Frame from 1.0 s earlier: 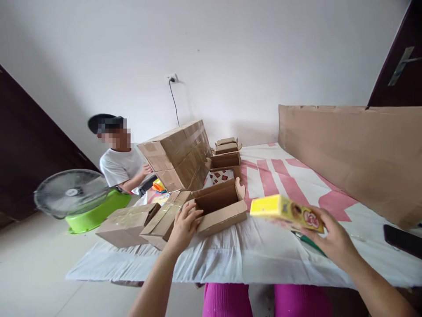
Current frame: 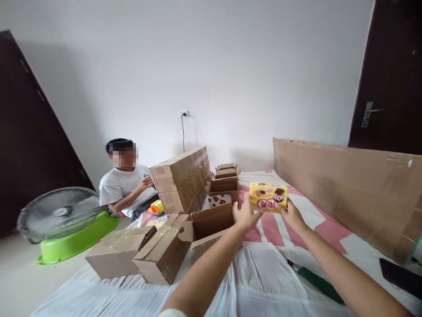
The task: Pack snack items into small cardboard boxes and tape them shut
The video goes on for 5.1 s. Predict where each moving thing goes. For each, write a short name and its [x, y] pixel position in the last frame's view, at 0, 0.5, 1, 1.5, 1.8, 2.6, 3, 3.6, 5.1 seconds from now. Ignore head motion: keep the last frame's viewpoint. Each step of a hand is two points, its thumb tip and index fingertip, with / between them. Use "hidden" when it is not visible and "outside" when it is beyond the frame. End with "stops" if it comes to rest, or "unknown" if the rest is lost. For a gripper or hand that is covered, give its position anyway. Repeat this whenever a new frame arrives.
yellow snack box: [268, 197] [242, 269] [241, 269] [232, 264] [226, 267] stops
green utility knife: [318, 282] [318, 282] [318, 282] [318, 282] [318, 282] [281, 250] [235, 226] [235, 227] [230, 234]
left hand: [264, 210]/[253, 189] [215, 271]/[212, 264] [196, 231]/[194, 243] [198, 233]/[195, 244] [198, 234]/[193, 246] [202, 232]/[194, 244] stops
right hand: [277, 201]/[279, 198] [259, 277]/[258, 260] [257, 278]/[257, 263] [247, 274]/[248, 262] [247, 263]/[248, 253] [288, 256]/[283, 245] [246, 228]/[235, 226] [247, 226]/[234, 228] [241, 240]/[232, 233]

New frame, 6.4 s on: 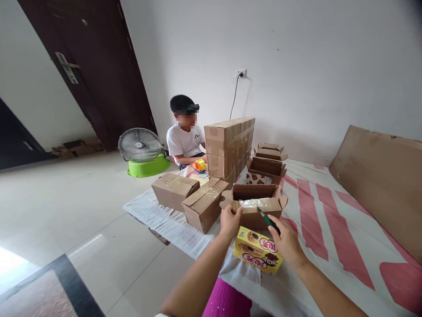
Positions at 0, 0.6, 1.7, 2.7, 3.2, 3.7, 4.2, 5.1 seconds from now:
open small cardboard box: [255, 206] [255, 205] [256, 208] [256, 205] [255, 205] [258, 209] [259, 210] [260, 213]
green utility knife: [270, 222] [268, 219] [274, 220] [264, 214] [266, 217] [263, 208] [260, 200] [272, 199]
right hand: [272, 226]/[268, 216] [271, 225]/[268, 213] [271, 222]/[275, 216] [265, 219]/[260, 208] [264, 217]/[261, 210] unknown

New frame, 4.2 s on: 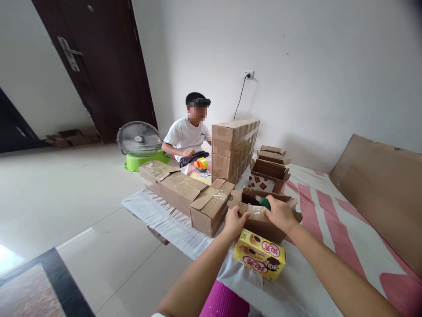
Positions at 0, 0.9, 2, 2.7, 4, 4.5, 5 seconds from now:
open small cardboard box: [264, 214] [265, 217] [266, 218] [268, 218] [266, 217] [273, 217] [269, 218]
green utility knife: [265, 203] [277, 203] [284, 201] [296, 211] hidden hidden hidden
left hand: [247, 213]/[240, 217] [249, 213]/[242, 217] [250, 214]/[243, 219] [250, 215]/[243, 220] [246, 212]/[240, 215] [264, 191]/[263, 195] [257, 186]/[257, 199]
right hand: [266, 209]/[265, 205] [270, 208]/[274, 208] [284, 206]/[284, 206] [296, 216]/[296, 215] unknown

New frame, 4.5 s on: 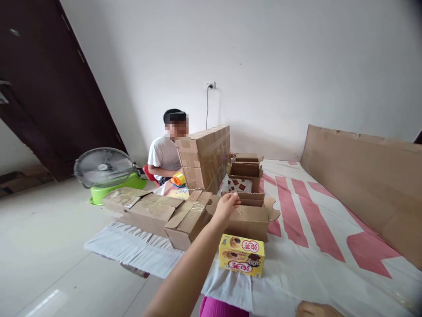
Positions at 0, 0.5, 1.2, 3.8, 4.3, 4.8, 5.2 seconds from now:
yellow snack box: [241, 254] [241, 254] [241, 254] [230, 198] [232, 191] [231, 182] [231, 182]
open small cardboard box: [247, 216] [247, 217] [241, 224] [235, 184] [236, 180] [239, 172] [239, 172]
green utility knife: hidden hidden [272, 220] hidden hidden [312, 277] [331, 270]
left hand: [235, 193]/[236, 197] [231, 189]/[235, 202] [236, 218]/[237, 213] [234, 210]/[236, 201] [235, 197]/[230, 193] [244, 206]/[241, 202] [259, 274]/[261, 253]

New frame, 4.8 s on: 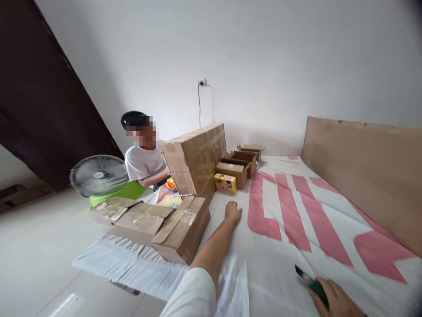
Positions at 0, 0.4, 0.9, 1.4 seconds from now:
green utility knife: [315, 286] [336, 276] [397, 300] [397, 300]
left hand: [241, 208]/[237, 203] [258, 284]/[259, 259] [250, 295]/[255, 274] [248, 290]/[252, 273]
right hand: [312, 289]/[314, 278] [335, 279]/[336, 270] outside [416, 295]/[418, 300]

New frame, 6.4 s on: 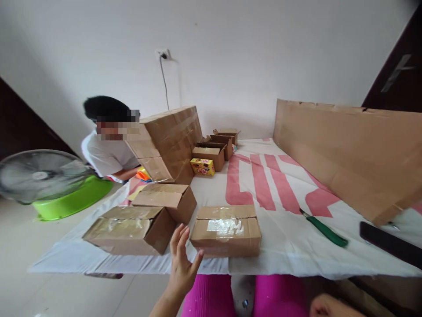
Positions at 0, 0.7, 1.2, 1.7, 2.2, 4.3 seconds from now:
green utility knife: [325, 230] [314, 221] [232, 219] [255, 220] [301, 207] [318, 239]
taped small cardboard box: [226, 231] [249, 230] [247, 232] [249, 232] [249, 232] [233, 237]
left hand: [200, 247]/[192, 230] [220, 246]/[224, 231] [221, 249]/[224, 232] [221, 248]/[224, 233] [220, 246]/[218, 228] [208, 246]/[201, 232]
right hand: [309, 315]/[309, 312] [321, 226]/[317, 217] [244, 218]/[233, 212] [264, 217]/[257, 218] [303, 209]/[295, 204] [275, 271]/[263, 255]

